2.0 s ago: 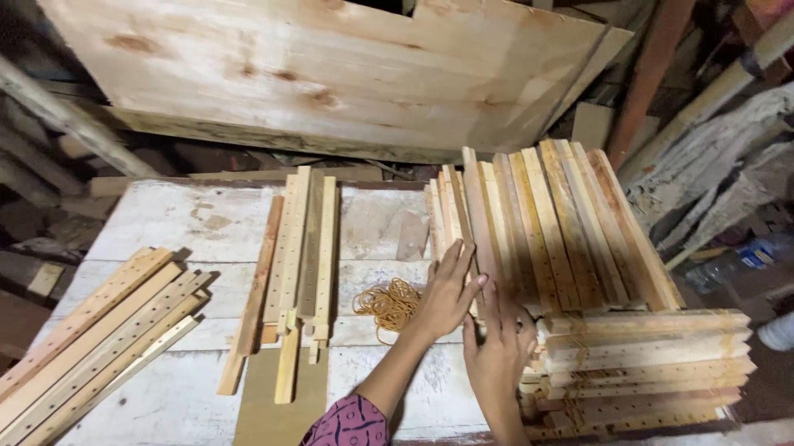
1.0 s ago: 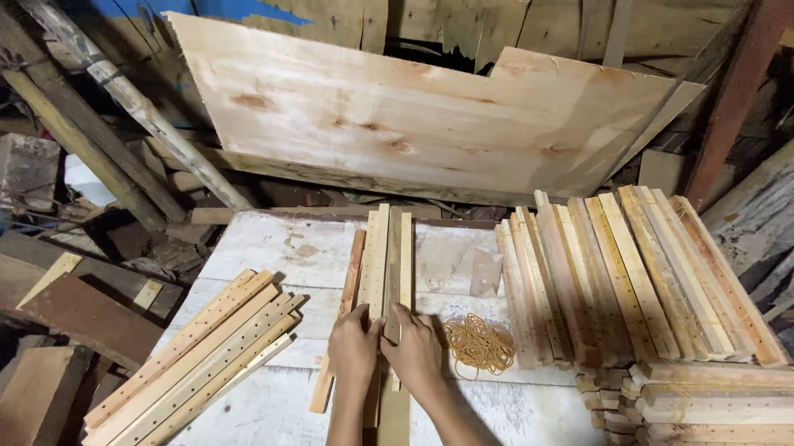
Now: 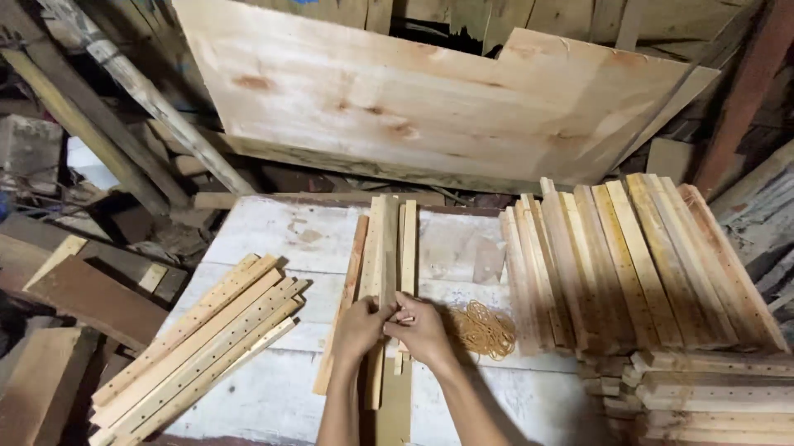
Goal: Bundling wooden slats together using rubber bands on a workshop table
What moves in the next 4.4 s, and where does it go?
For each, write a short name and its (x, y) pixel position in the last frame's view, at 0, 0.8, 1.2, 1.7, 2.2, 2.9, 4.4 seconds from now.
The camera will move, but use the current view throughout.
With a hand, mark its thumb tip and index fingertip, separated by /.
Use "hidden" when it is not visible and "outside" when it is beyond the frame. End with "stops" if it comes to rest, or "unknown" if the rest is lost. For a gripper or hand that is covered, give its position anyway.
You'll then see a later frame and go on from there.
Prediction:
bundle of drilled wooden slats: (388, 263) (418, 306) (428, 364) (412, 368) (404, 372) (401, 373) (395, 374)
left hand: (394, 307)/(389, 316) (353, 351)/(356, 335) (372, 394)/(346, 365) (411, 382)/(373, 343) (479, 375)/(474, 350) (483, 377)/(473, 352) (476, 379)/(465, 356)
right hand: (390, 332)/(404, 291) (467, 285)/(512, 255) (490, 362)/(508, 325) (490, 373)/(504, 340) (487, 373)/(506, 343) (489, 373)/(501, 349) (495, 367)/(492, 349)

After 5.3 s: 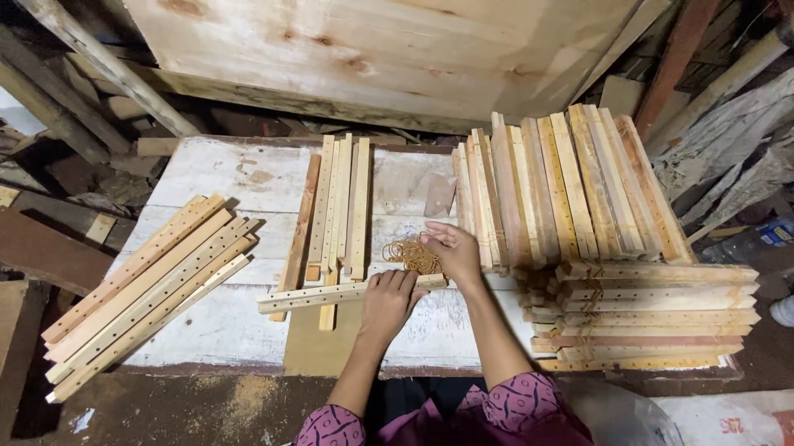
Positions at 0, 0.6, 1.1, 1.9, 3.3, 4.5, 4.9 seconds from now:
bundle of drilled wooden slats: (352, 292) (353, 296) (352, 303) (349, 297) (365, 280) (358, 308) (360, 308)
tan rubber band: (424, 243) (429, 280) (417, 274) (430, 294) (287, 307) (288, 315) (289, 315)
tan rubber band: hidden hidden hidden hidden hidden (421, 256) (438, 260)
left hand: (424, 291)/(417, 273) (427, 292)/(419, 273) (412, 265)/(398, 249) (427, 306)/(414, 282) (358, 297)/(359, 274) (416, 309)/(415, 290) (417, 311)/(415, 291)
right hand: (423, 240)/(428, 224) (430, 286)/(437, 271) (473, 305)/(458, 299) (434, 275)/(431, 273) (449, 244)/(464, 223) (426, 258)/(422, 254) (443, 248)/(444, 242)

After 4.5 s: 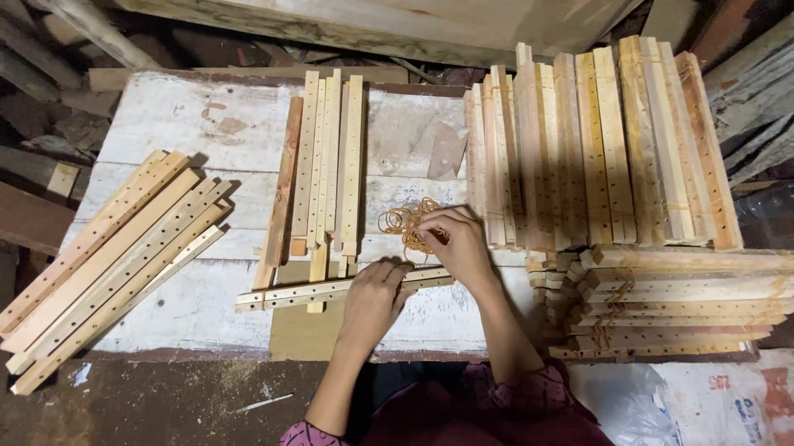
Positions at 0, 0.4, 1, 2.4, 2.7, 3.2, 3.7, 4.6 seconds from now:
bundle of drilled wooden slats: (345, 290) (346, 289) (355, 307) (336, 349) (350, 344) (341, 344) (359, 304) (539, 159)
tan rubber band: (263, 300) (264, 300) (266, 322) (237, 367) (256, 355) (242, 352) (262, 278) hidden
tan rubber band: (419, 232) (439, 238) (443, 289) (433, 325) (431, 334) (448, 333) (453, 333) hidden
left hand: (411, 292)/(410, 270) (412, 294)/(410, 271) (418, 302)/(416, 282) (420, 347)/(403, 318) (405, 339)/(406, 324) (405, 345)/(403, 330) (420, 333)/(426, 320) (549, 186)/(542, 150)
right hand: (425, 234)/(420, 229) (445, 225)/(446, 216) (432, 301)/(438, 265) (448, 296)/(438, 292) (436, 351)/(433, 312) (434, 357)/(427, 321) (450, 352)/(448, 306) (529, 224)/(555, 197)

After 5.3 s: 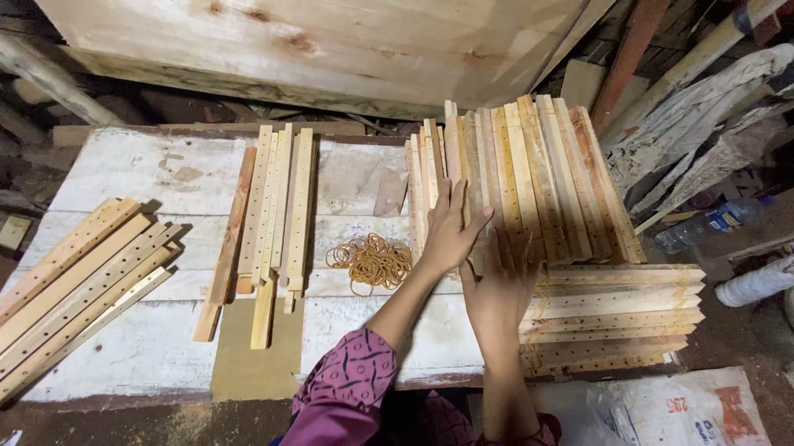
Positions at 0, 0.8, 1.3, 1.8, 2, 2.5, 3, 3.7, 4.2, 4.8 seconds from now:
bundle of drilled wooden slats: (469, 186) (486, 187) stops
bundle of drilled wooden slats: hidden (280, 201) (280, 201) (280, 202) (278, 199) (261, 194) (332, 231) (325, 314) (321, 324) (317, 322)
left hand: (492, 210)/(463, 181) (270, 272)/(232, 256) (274, 247)/(256, 246) (271, 248)/(250, 226) (273, 247)/(262, 230) (280, 235)/(274, 245) (289, 307)/(287, 284) (348, 327)/(346, 296) (385, 322)/(378, 300) (385, 321)/(378, 301)
right hand: (460, 256)/(485, 232) (324, 271)/(332, 252) (303, 253)/(319, 229) (313, 250)/(323, 232) (302, 246)/(311, 227) (272, 263)/(285, 230) (319, 247)/(335, 223) (395, 300)/(423, 277) (406, 307)/(422, 289) (382, 289)/(388, 287)

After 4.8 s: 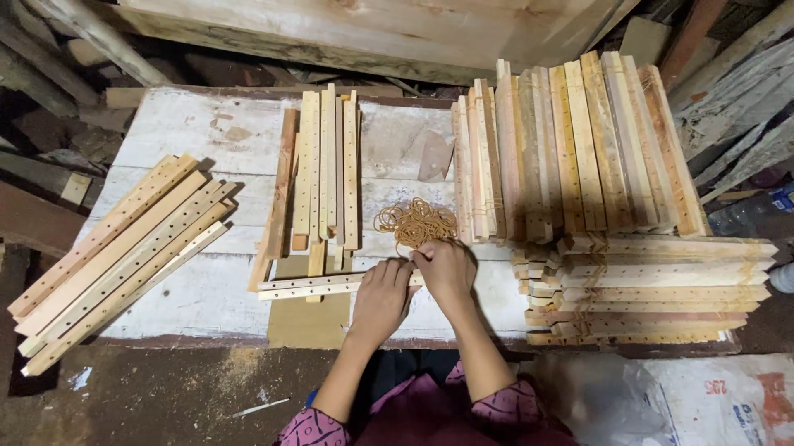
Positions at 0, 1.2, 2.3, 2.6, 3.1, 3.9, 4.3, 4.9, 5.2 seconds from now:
bundle of drilled wooden slats: (354, 284) (359, 289) (334, 314) (343, 311) (341, 314) (389, 200) (400, 204) (333, 260) (337, 268)
tan rubber band: (411, 250) (430, 281) (427, 296) (440, 315) (417, 287) (327, 131) (391, 118) (247, 283) (259, 270)
left hand: (418, 286)/(411, 266) (424, 295)/(416, 271) (408, 308)/(405, 280) (413, 330)/(418, 300) (395, 302)/(395, 278) (432, 263)/(400, 245) (410, 267)/(396, 238) (309, 276)/(303, 250) (398, 276)/(386, 254)
right hand: (414, 255)/(420, 253) (429, 287)/(447, 260) (460, 304)/(450, 289) (432, 304)/(425, 281) (446, 293)/(446, 250) (460, 283)/(463, 271) (417, 293)/(417, 271) (429, 237)/(437, 212) (431, 265)/(434, 248)

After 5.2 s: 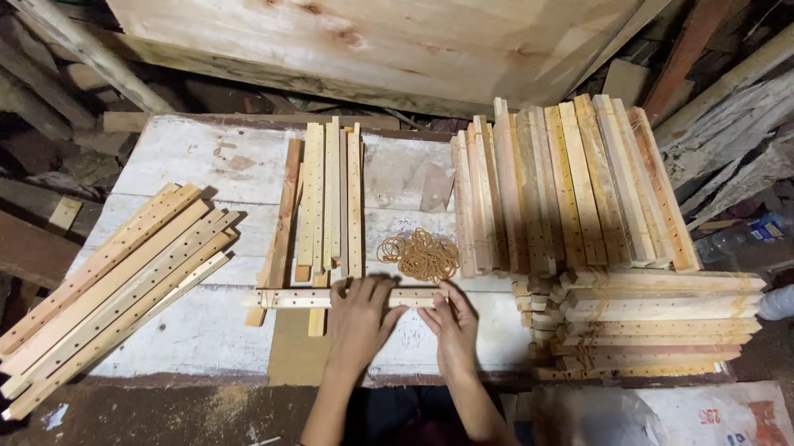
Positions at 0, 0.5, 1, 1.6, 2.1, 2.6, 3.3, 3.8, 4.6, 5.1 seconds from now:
bundle of drilled wooden slats: (347, 297) (347, 293) (348, 295) (358, 304) (362, 336) (352, 344) (330, 359) (383, 288) (552, 189) (558, 187)
tan rubber band: (268, 299) (271, 297) (271, 298) (271, 306) (287, 392) (256, 359) (233, 393) (294, 246) hidden hidden
tan rubber band: hidden (414, 250) (430, 256) (449, 299) (433, 296) (445, 323) (420, 323) (452, 322) hidden hidden
left hand: (407, 307)/(395, 284) (411, 301)/(397, 281) (414, 304)/(398, 276) (418, 311)/(411, 285) (422, 297)/(407, 271) (428, 330)/(425, 301) (423, 342)/(396, 311) (432, 324)/(438, 302) (542, 219)/(565, 221) (452, 250)/(471, 230)
right hand: (438, 295)/(441, 278) (420, 251)/(412, 247) (433, 260)/(434, 248) (443, 304)/(454, 278) (486, 332)/(476, 331) (447, 309)/(437, 291) (435, 334)/(438, 294) (463, 345)/(468, 311) (545, 257)/(567, 271) (499, 274)/(523, 259)

